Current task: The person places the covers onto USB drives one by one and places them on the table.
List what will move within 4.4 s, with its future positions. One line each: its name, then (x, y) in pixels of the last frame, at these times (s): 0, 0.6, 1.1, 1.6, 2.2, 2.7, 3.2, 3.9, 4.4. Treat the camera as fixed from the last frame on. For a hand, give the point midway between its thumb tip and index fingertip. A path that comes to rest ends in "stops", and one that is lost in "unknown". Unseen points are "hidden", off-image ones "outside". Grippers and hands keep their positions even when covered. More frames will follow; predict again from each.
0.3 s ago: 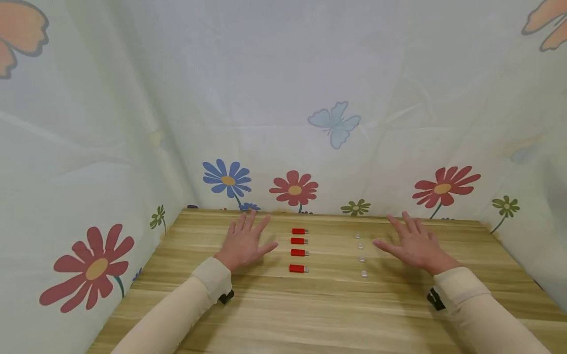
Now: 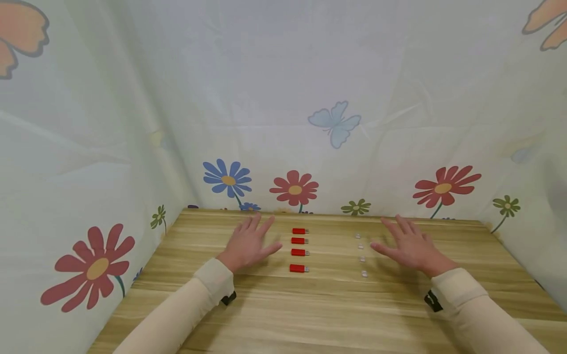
left hand: (282, 229) (293, 238) (298, 248) (302, 261) (304, 268) stops
right hand: (379, 231) (370, 240) (365, 251) (362, 263) (363, 271) stops

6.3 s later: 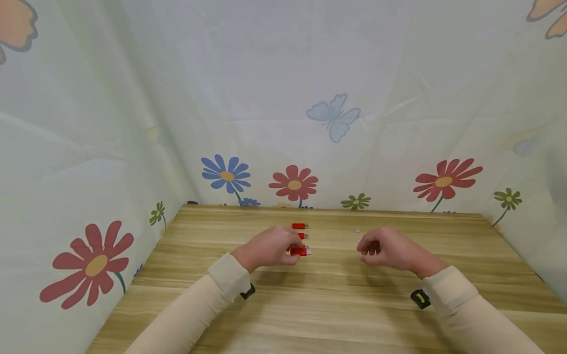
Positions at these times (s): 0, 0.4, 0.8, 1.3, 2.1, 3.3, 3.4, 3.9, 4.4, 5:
red USB drive: (300, 252) (304, 250) (306, 252) (311, 253) (317, 256) stops
clear USB cap: (363, 254) (361, 252) (356, 251) (349, 252) (339, 255) (331, 256) stops
left hand: (304, 253) (307, 252) (309, 253) (314, 254) (320, 257) stops
right hand: (362, 254) (360, 253) (355, 251) (347, 253) (339, 255) (333, 257) (332, 257) (330, 257) stops

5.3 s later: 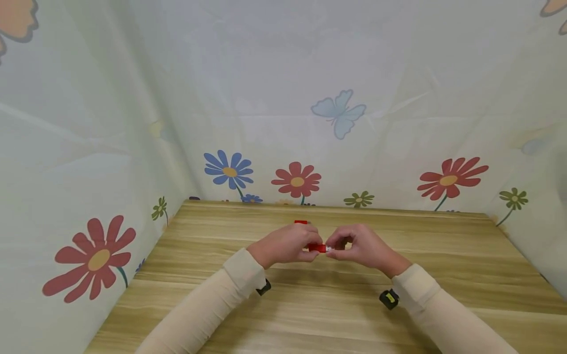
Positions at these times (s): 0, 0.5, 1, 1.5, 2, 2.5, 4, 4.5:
left hand: (322, 251) (318, 253) (317, 256) (317, 257) (318, 258) (318, 258) (310, 242) (305, 244)
right hand: (329, 249) (321, 252) (322, 256) (322, 257) (322, 257) (322, 257) (350, 238) (365, 245)

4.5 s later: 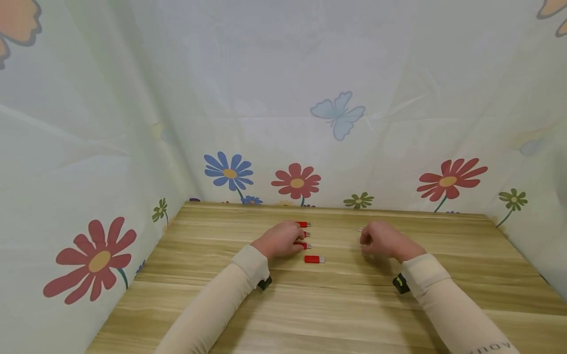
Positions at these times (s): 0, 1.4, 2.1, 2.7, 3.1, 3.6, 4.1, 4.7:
red USB drive: (302, 246) (302, 248) (302, 248) (301, 241) (303, 242) (303, 245) (308, 249) (313, 252)
clear USB cap: hidden hidden hidden hidden (364, 245) (361, 246) (357, 248) (345, 251)
left hand: (304, 245) (302, 249) (303, 250) (303, 244) (308, 244) (309, 247) (313, 250) (319, 254)
right hand: (365, 246) (369, 251) (370, 251) (371, 246) (366, 245) (361, 245) (356, 248) (344, 253)

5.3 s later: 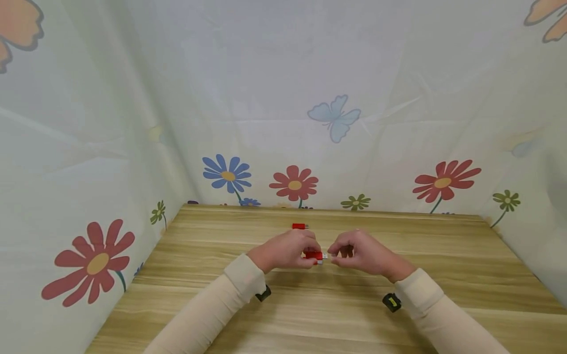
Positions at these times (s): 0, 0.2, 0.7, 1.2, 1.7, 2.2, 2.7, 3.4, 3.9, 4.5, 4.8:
red USB drive: (315, 256) (315, 256) (316, 256) (317, 257) (316, 257) (316, 255) (316, 252) (312, 242) (310, 245) stops
clear USB cap: (330, 256) (330, 256) (329, 256) (328, 257) (326, 257) (326, 256) (325, 253) (321, 243) hidden hidden hidden
left hand: (320, 257) (320, 257) (321, 258) (323, 259) (322, 259) (321, 260) (321, 256) (317, 245) (315, 247) stops
right hand: (332, 256) (332, 257) (331, 258) (330, 259) (327, 259) (327, 258) (325, 254) (320, 244) (319, 246) stops

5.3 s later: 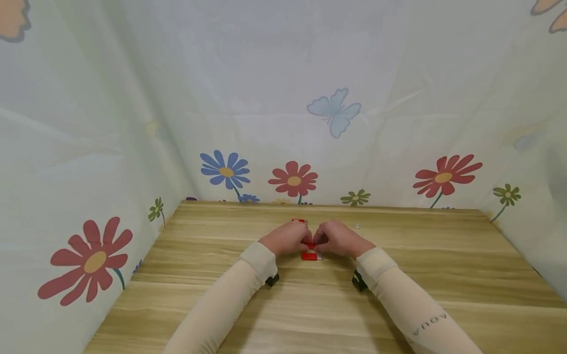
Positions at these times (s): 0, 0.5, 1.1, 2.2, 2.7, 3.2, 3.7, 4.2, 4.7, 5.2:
left hand: (314, 246) (313, 246) (309, 237) (302, 233) stops
right hand: (317, 246) (318, 246) (330, 234) (360, 234) (364, 235) (364, 235) (364, 236) (366, 236) (362, 233) (358, 231)

